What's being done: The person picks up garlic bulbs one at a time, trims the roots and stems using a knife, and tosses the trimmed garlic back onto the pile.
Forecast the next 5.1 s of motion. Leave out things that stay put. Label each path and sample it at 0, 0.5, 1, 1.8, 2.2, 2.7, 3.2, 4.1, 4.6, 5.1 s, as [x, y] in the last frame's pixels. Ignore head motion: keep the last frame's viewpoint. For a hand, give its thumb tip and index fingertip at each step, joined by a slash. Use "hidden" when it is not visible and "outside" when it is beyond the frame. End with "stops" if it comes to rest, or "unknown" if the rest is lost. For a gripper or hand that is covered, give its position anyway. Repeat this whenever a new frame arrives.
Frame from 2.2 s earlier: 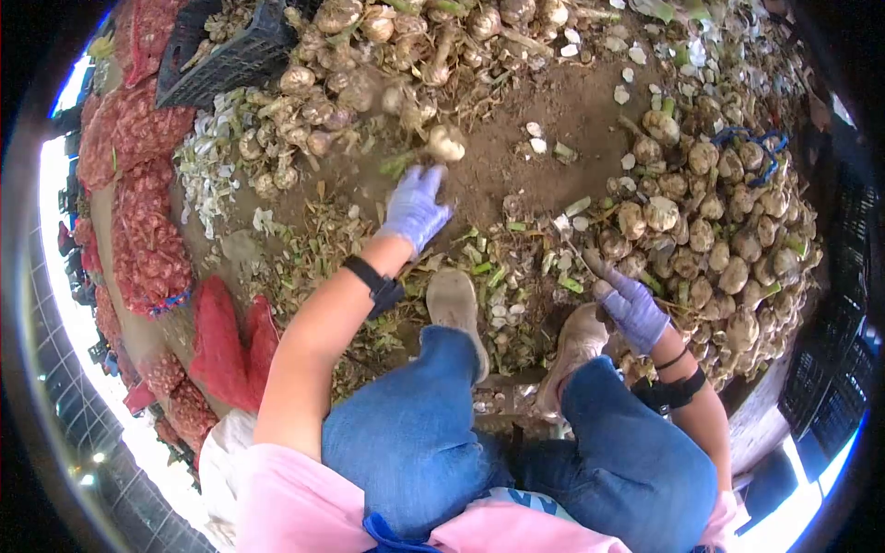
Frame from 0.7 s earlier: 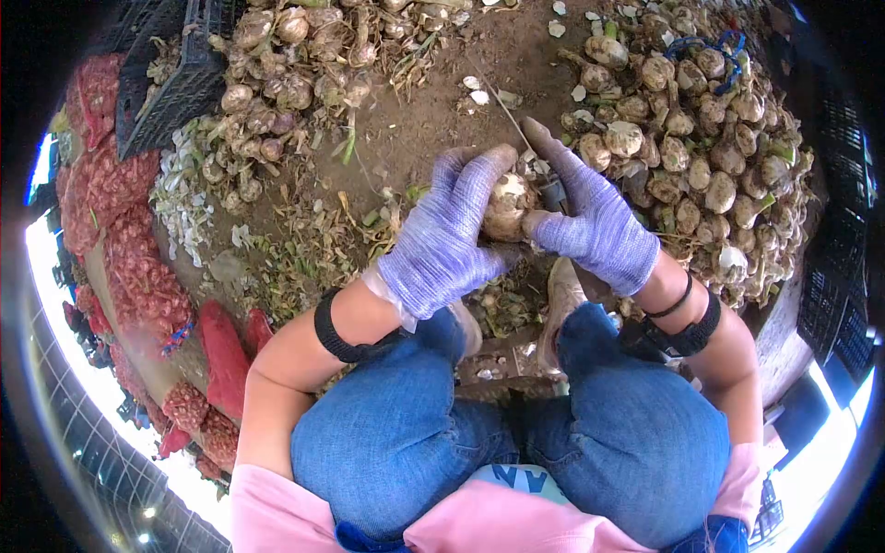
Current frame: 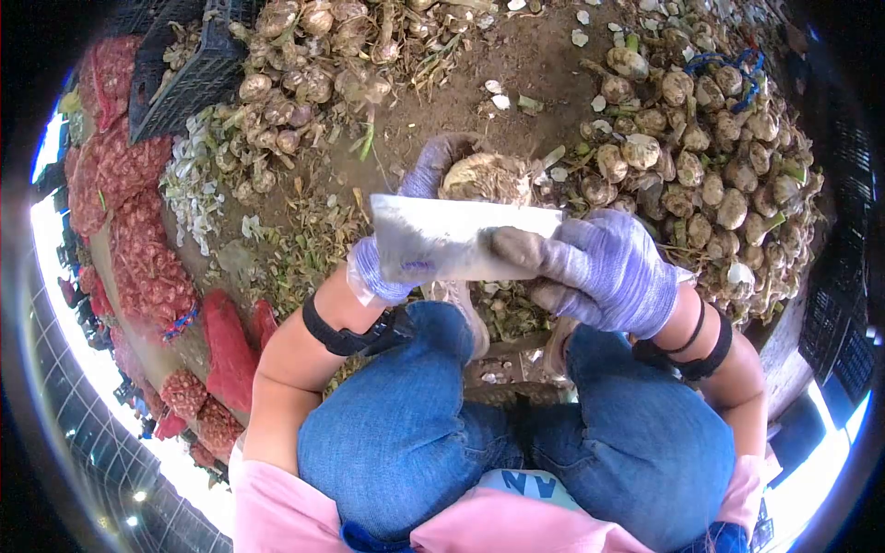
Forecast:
broad-bladed knife: [456, 239] [454, 263] [552, 155] [447, 252] [571, 143] [536, 199] [534, 220] [521, 199] [526, 120] [511, 126]
large garlic bulb: [485, 187] [490, 206] [488, 215] [493, 193] [482, 217] [616, 195] [764, 183] hidden hidden hidden
round garlic bulb: [350, 83] [350, 83] [350, 83] [350, 83] [350, 83] [350, 83] [350, 83] [361, 155] [496, 186] [523, 223]
left hand: [520, 261]/[520, 175] [520, 280]/[503, 175] [511, 273]/[482, 156] [532, 280]/[484, 148] [508, 269]/[486, 178] [490, 289]/[469, 270] [441, 77]/[411, 46] [389, 172]/[359, 137] [507, 236]/[482, 143] [532, 273]/[527, 184]
right hand: [542, 291]/[493, 233] [534, 303]/[487, 259] [588, 238]/[582, 169] [538, 300]/[492, 250] [603, 222]/[595, 163] [586, 238]/[561, 190] [574, 267]/[555, 219] [568, 258]/[547, 203] [527, 230]/[545, 133] [549, 238]/[541, 143]

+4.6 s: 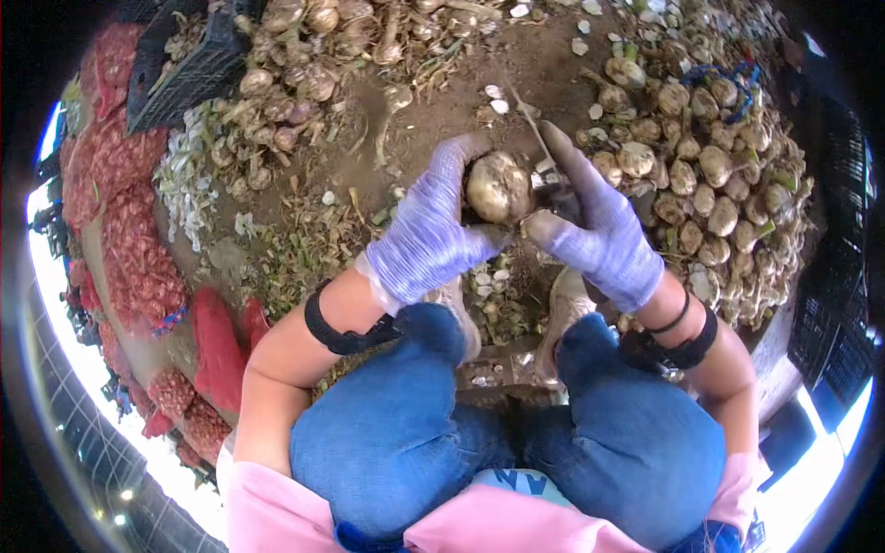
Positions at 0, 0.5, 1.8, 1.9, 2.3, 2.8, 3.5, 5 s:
broad-bladed knife: [531, 124] [515, 131] [555, 161] [543, 169] [549, 205] [563, 228] [545, 221] [517, 99]
round garlic bulb: [498, 188] [525, 226] [494, 216] [485, 239] hidden hidden hidden hidden
small garlic bulb: [398, 97] [398, 97] [398, 97] [398, 97] [398, 97] [377, 105] [338, 123] [507, 179]
left hand: [507, 237]/[486, 146] [530, 274]/[527, 187] [511, 272]/[507, 183] [506, 285]/[508, 224] [478, 288]/[452, 269] [421, 112]/[408, 69] [340, 123]/[347, 95] [508, 219]/[506, 140]
right hand: [529, 231]/[548, 138] [548, 241]/[543, 148] [595, 229]/[588, 181] [592, 240]/[574, 188] [588, 253]/[572, 216] [573, 258]/[562, 234] [563, 252]/[554, 218] [517, 199]/[530, 120]

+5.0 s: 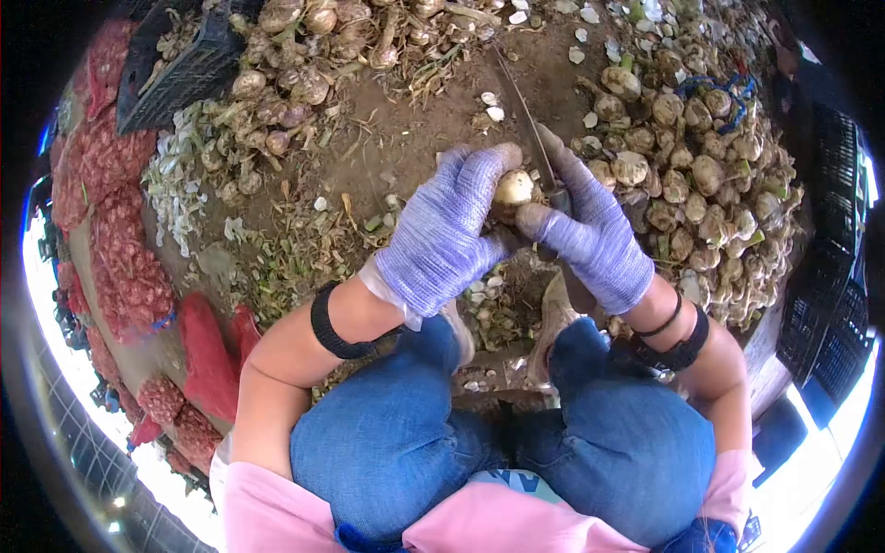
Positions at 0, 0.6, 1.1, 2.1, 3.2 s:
broad-bladed knife: [526, 113] [529, 156] [461, 247] [523, 190] [497, 202]
small garlic bulb: [512, 192] [477, 180] [505, 200] hidden hidden
left hand: [512, 231]/[513, 154] [514, 217]/[518, 153] [527, 262]/[530, 185] [496, 313]/[511, 289] [454, 249]/[461, 234]
right hand: [527, 216]/[535, 133] [575, 253]/[568, 174] [544, 293]/[505, 238] [587, 266]/[553, 216] [526, 226]/[515, 209]

